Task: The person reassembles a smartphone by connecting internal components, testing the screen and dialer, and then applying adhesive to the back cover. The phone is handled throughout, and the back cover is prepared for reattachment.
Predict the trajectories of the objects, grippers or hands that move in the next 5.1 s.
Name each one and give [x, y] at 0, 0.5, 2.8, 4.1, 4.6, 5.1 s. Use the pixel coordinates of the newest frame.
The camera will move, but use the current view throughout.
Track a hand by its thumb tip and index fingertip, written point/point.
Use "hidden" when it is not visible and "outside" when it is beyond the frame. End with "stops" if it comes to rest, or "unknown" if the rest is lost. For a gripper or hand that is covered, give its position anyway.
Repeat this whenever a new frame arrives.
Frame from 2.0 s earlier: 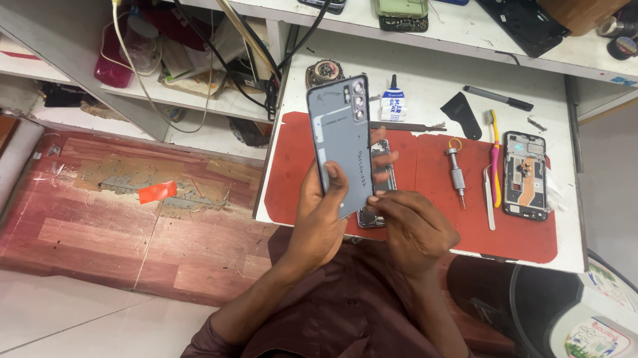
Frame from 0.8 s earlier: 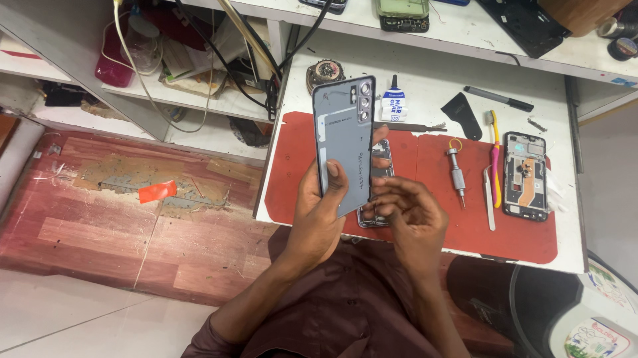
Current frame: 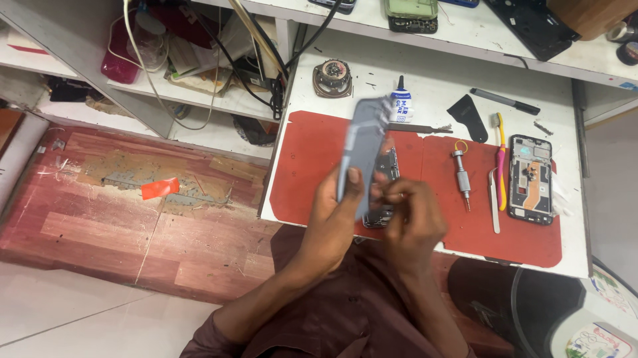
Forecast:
lavender phone back cover with grey inner side: [363, 154] [349, 153] [399, 200] [362, 231] [364, 228] [370, 222]
left hand: [354, 169]/[382, 167] [329, 153]/[374, 132] [364, 166]/[428, 181] [371, 190]/[377, 223] [363, 183]/[385, 216] [355, 162]/[399, 194]
right hand: [406, 197]/[396, 190] [419, 198]/[417, 192] [526, 214]/[540, 199] [353, 223]/[356, 204] [358, 221]/[360, 204] [358, 211]/[362, 197]

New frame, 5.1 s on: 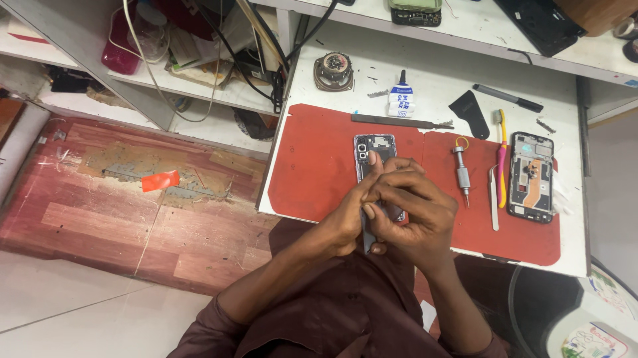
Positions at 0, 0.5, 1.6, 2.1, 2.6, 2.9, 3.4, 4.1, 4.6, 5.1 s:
lavender phone back cover with grey inner side: [377, 219] [369, 225] [375, 226] [371, 219] [377, 191] [381, 191] [378, 187] [369, 171] [376, 164] [372, 164]
left hand: [364, 158]/[407, 192] [362, 158]/[407, 201] [377, 180]/[391, 226] [375, 162]/[414, 196] [377, 159]/[403, 155] [383, 165]/[416, 154] [372, 161]/[403, 151] [364, 149]/[388, 125] [357, 153]/[395, 127] [351, 147]/[388, 120]
right hand: [366, 207]/[370, 192] [364, 212]/[365, 195] [369, 204]/[370, 192] [365, 208]/[372, 196] [362, 204]/[373, 201] [365, 206]/[376, 196] [364, 205]/[376, 203] [356, 204]/[369, 197] [356, 208]/[360, 200] [352, 206]/[357, 194]

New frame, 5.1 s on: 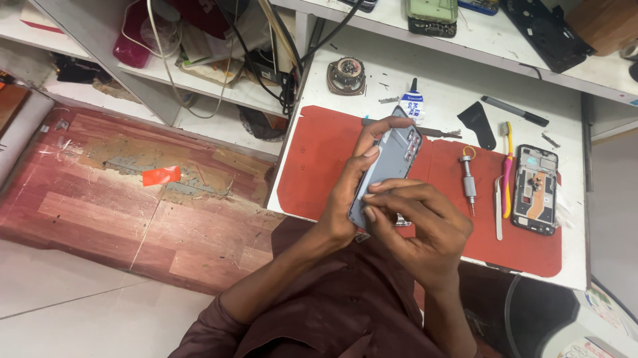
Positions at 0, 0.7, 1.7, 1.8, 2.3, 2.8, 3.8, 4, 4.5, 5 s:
lavender phone back cover with grey inner side: [387, 167] [385, 156] [387, 152] [388, 153] [391, 157] [394, 154] [387, 143] [384, 144] [372, 159] [381, 163]
left hand: [368, 150]/[404, 125] [369, 146]/[398, 111] [359, 166]/[382, 121] [362, 170]/[383, 119] [363, 162]/[389, 115] [371, 167]/[392, 119] [403, 169]/[386, 116] [399, 167]/[378, 113] [371, 158]/[365, 123] [361, 155]/[377, 126]
right hand: [365, 208]/[371, 196] [356, 206]/[370, 201] [368, 194]/[372, 192] [375, 192]/[378, 189] [383, 210]/[383, 185] [379, 196]/[384, 187] [428, 198]/[422, 193] [419, 204]/[418, 196] [369, 224]/[375, 212] [373, 224]/[376, 207]

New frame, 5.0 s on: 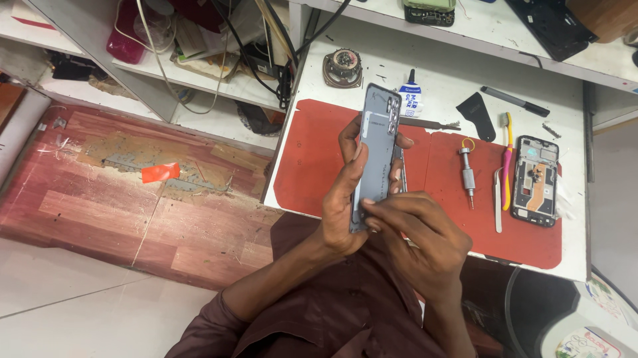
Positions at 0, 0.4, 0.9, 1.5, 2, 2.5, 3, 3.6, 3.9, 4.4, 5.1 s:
lavender phone back cover with grey inner side: [376, 157] [367, 154] [375, 145] [373, 144] [371, 139] [393, 118] [370, 135] [363, 135] [365, 151] [373, 160] [373, 157]
left hand: [355, 149]/[373, 120] [346, 144]/[362, 116] [388, 152]/[358, 96] [391, 154]/[364, 103] [387, 155]/[348, 101] [391, 177]/[361, 120] [398, 183]/[397, 164] [395, 181]/[394, 164] [397, 185]/[396, 167] [400, 187]/[399, 171] [390, 184]/[396, 177]
right hand: [369, 219]/[371, 201] [358, 232]/[354, 218] [415, 209]/[406, 186] [407, 205]/[405, 193] [404, 203]/[409, 195] [422, 181]/[433, 179] [428, 186]/[439, 170] [431, 183]/[423, 167] [416, 187]/[421, 169] [416, 184]/[419, 175] [407, 184]/[417, 179]

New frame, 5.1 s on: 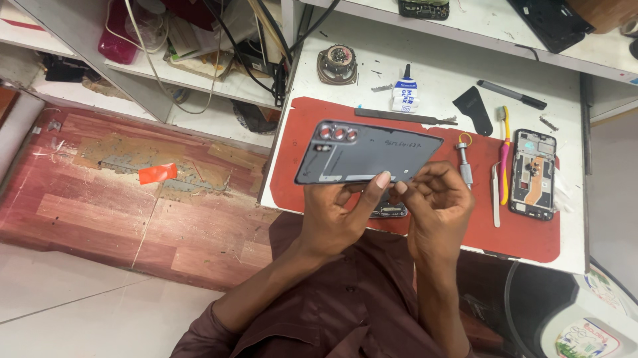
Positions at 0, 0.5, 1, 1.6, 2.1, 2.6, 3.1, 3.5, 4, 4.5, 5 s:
lavender phone back cover with grey inner side: [367, 153] [367, 160] [368, 155] [361, 146] [345, 130] [349, 146] [405, 119] [410, 123] [405, 117] [404, 136] [403, 152]
left hand: [384, 181]/[390, 174] [385, 182]/[391, 174] [383, 181]/[390, 176] [379, 179]/[384, 177] [367, 169]/[367, 166] [364, 186]/[374, 134] [356, 154]/[365, 148] [360, 158]/[367, 151] [355, 155]/[360, 139] [348, 150]/[356, 139] [348, 158]/[360, 145]
right hand: [402, 180]/[412, 174] [399, 184]/[413, 169] [401, 185]/[412, 175] [402, 187]/[408, 174] [418, 185]/[413, 172] [413, 176]/[411, 165] [396, 170]/[402, 166] [393, 171]/[399, 173] [387, 164]/[391, 166] [375, 169]/[360, 175] [379, 167]/[360, 188]

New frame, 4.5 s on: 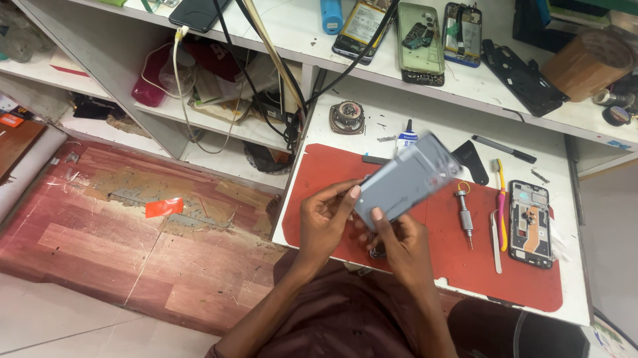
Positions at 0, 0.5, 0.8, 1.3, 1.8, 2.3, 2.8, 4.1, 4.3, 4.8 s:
lavender phone back cover with grey inner side: [407, 181] [406, 194] [413, 195] [479, 195] [427, 183] [418, 167] [437, 170] [371, 193] stops
red and blue adhesive tube: hidden hidden hidden hidden hidden hidden hidden [400, 172] [416, 202] [455, 224]
left hand: [357, 191]/[364, 181] [356, 198]/[367, 187] [359, 201]/[372, 187] [367, 196]/[373, 188] [368, 201]/[378, 182] [67, 161]/[52, 144] [21, 206]/[15, 193] [372, 154]/[400, 132] [421, 214]/[416, 164] [399, 231]/[422, 197]
right hand: [380, 209]/[366, 214] [384, 208]/[366, 226] [392, 206]/[373, 224] [443, 202]/[435, 195] [402, 199]/[393, 199] [399, 187]/[393, 185] [427, 186]/[418, 183] [433, 204]/[428, 184] [429, 201]/[417, 209] [481, 208]/[459, 211]

